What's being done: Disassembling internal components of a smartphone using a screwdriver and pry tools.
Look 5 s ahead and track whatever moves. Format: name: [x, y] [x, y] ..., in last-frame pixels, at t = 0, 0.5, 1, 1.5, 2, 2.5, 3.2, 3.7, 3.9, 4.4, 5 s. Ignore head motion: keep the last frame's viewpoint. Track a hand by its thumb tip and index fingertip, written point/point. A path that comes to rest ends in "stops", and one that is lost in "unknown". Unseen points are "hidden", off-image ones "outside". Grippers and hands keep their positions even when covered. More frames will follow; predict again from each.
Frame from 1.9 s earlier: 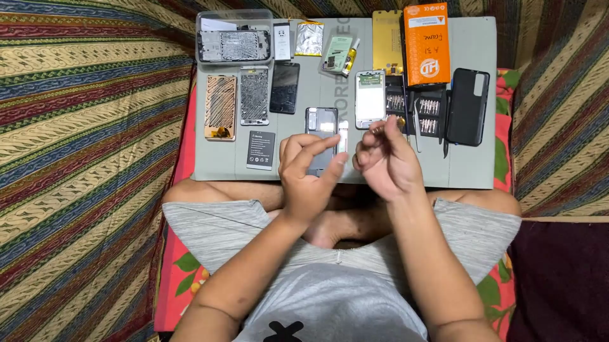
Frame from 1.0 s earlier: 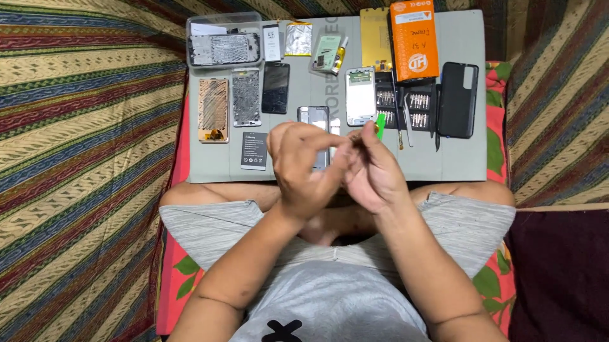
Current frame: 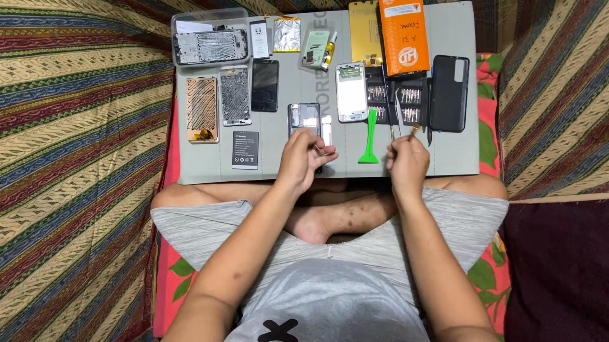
gold precision screwdriver: [407, 140] [373, 142] [369, 146] [425, 135] [442, 116] [427, 116] [424, 132] [448, 114] [448, 114] [440, 118] [439, 125]
white phone frame with green circuit board: [351, 92] [350, 90] [336, 92] [340, 90] [332, 95] stops
green plastic pry tool: [369, 137] [369, 133] [367, 136] [369, 145] [365, 153] [370, 160] [358, 138] [359, 136] [359, 136] [358, 136] [357, 126]
blue plastic pry stick: hidden hidden hidden hidden hidden hidden hidden [429, 88] [429, 88] [432, 94] [432, 100]
left hand: [314, 136]/[312, 136] [350, 125]/[350, 112] [334, 122]/[336, 114] [350, 126]/[351, 118] [355, 130]/[364, 125] [358, 140]/[370, 130] [364, 148]/[351, 154] [363, 146]/[352, 148] [364, 146]/[352, 147] [363, 146]/[352, 148] [362, 136]/[350, 133]
right hand: [397, 143]/[391, 148] [362, 149]/[374, 152] [361, 150]/[374, 153] [420, 131]/[421, 128] [436, 120]/[440, 110] [422, 118]/[424, 111] [419, 131]/[420, 130] [441, 117]/[445, 119] [442, 116]/[447, 119] [435, 120]/[439, 124] [433, 125]/[429, 121]

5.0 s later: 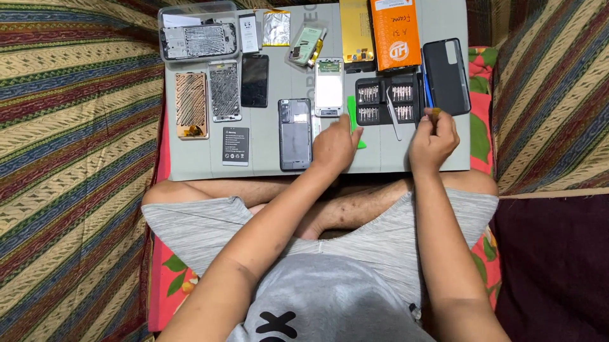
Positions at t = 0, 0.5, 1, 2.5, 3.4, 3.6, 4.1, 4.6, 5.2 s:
gold precision screwdriver: [435, 119] [396, 128] [436, 112] [369, 144] [408, 128] [416, 117] [401, 104] [400, 94] [391, 120]
green plastic pry tool: [353, 120] [352, 117] [347, 120] [340, 101] [341, 94] stops
silver curved tweezers: [392, 113] [391, 110] [425, 95] [352, 136] hidden hidden [347, 85] stops
left hand: [358, 130]/[346, 128] [344, 147]/[359, 141] [341, 148]/[355, 144] [343, 145]/[354, 111] [366, 140]/[378, 112] [375, 127]/[385, 116] [378, 128]/[388, 103] [384, 118]/[387, 105] [374, 124]/[384, 110]
right hand: [428, 118]/[425, 114] [395, 129]/[400, 125] [432, 112]/[428, 116] [352, 147]/[355, 140] [388, 132]/[394, 132] [400, 120]/[405, 117] [403, 111]/[401, 105] [398, 102]/[400, 100] [391, 126]/[395, 122]

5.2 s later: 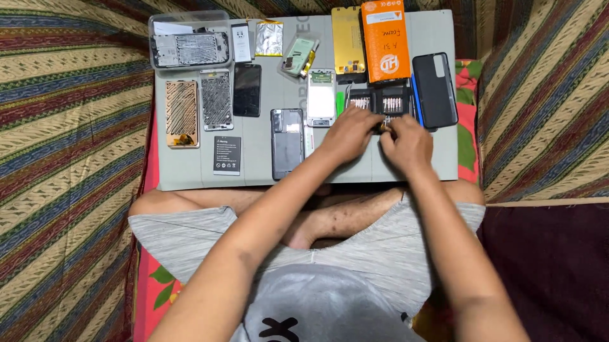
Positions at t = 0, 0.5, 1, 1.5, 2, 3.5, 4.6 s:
gold precision screwdriver: [386, 128] [373, 149] [370, 150] [369, 150] [367, 148] [366, 145] [354, 170]
left hand: [369, 132]/[380, 119] [346, 153]/[352, 139] [356, 135]/[354, 123] [358, 133]/[354, 120] [361, 121]/[351, 122] [363, 98]/[365, 101] [315, 184]/[315, 175]
right hand: [386, 134]/[390, 131] [373, 135]/[374, 134] [372, 135]/[372, 130] [372, 137]/[371, 129] [369, 138]/[365, 127] [368, 138]/[366, 126] [369, 145]/[332, 164]

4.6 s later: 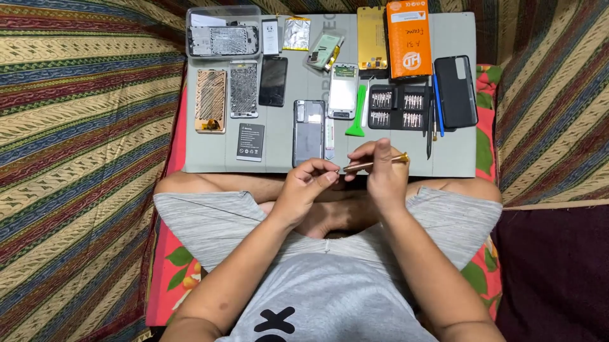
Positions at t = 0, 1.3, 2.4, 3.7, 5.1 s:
gold precision screwdriver: [375, 163] [355, 113] [353, 123] [358, 135] [363, 129]
small silver screwdriver bit: [342, 171] [330, 125] [330, 132] [338, 151] [333, 153]
left hand: [335, 175]/[336, 167] [328, 147]/[313, 123] [326, 134]/[327, 130] [334, 154]/[333, 151] [336, 155]/[335, 154]
right hand: [391, 138]/[354, 157] [350, 107]/[348, 114] [353, 114]/[344, 129] [373, 118]/[353, 137] [369, 125]/[391, 98]

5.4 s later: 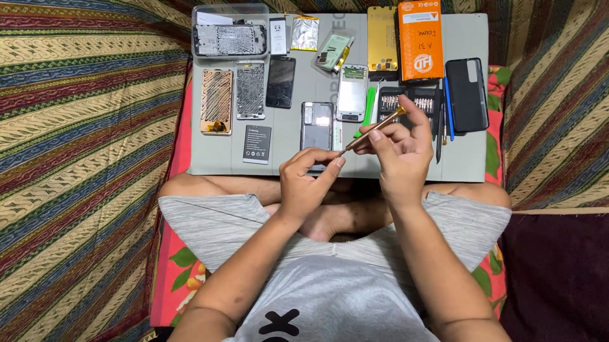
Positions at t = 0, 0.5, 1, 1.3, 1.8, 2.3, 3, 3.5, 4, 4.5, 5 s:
gold precision screwdriver: [374, 129] [370, 135] [368, 140] [374, 138] [376, 147] [378, 148] [384, 151] [376, 146] [367, 103] [347, 92] [343, 88]
small silver screwdriver bit: [341, 153] [338, 158] [339, 164] [328, 172] [336, 187] [337, 187] [349, 171] [340, 166] [340, 115] hidden hidden
left hand: [340, 159]/[338, 156] [340, 159]/[339, 157] [341, 168]/[341, 168] [333, 170]/[328, 171] [343, 185]/[331, 197] [344, 185]/[334, 197] [346, 170]/[346, 176] [355, 170]/[346, 165] [333, 170]/[328, 144] [330, 174]/[328, 143] [328, 174]/[327, 143]
right hand: [376, 132]/[406, 98] [371, 138]/[400, 106] [371, 143]/[397, 108] [385, 136]/[384, 123] [386, 143]/[373, 127] [388, 142]/[377, 130] [392, 148]/[418, 133] [378, 143]/[411, 130] [368, 101]/[392, 88] [341, 92]/[354, 76] [337, 88]/[348, 72]

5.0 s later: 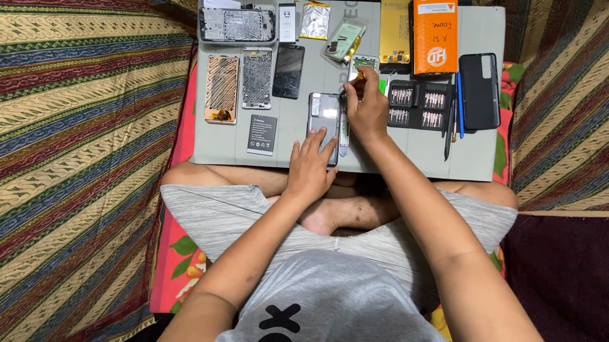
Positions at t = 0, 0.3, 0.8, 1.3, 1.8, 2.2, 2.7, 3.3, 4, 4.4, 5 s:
gold precision screwdriver: [354, 83] [347, 81] [342, 78] [347, 79] [343, 69] [343, 68] [343, 67] [343, 68] [343, 70] [341, 78] [349, 92]
right hand: [348, 83]/[360, 66] [340, 85]/[349, 66] [334, 82]/[344, 79] [344, 86]/[350, 80] [342, 75]/[355, 63] [336, 76]/[360, 68] [338, 70]/[360, 75] [338, 80]/[354, 58] [338, 83]/[345, 83] [339, 84]/[337, 64] [337, 89]/[337, 75]

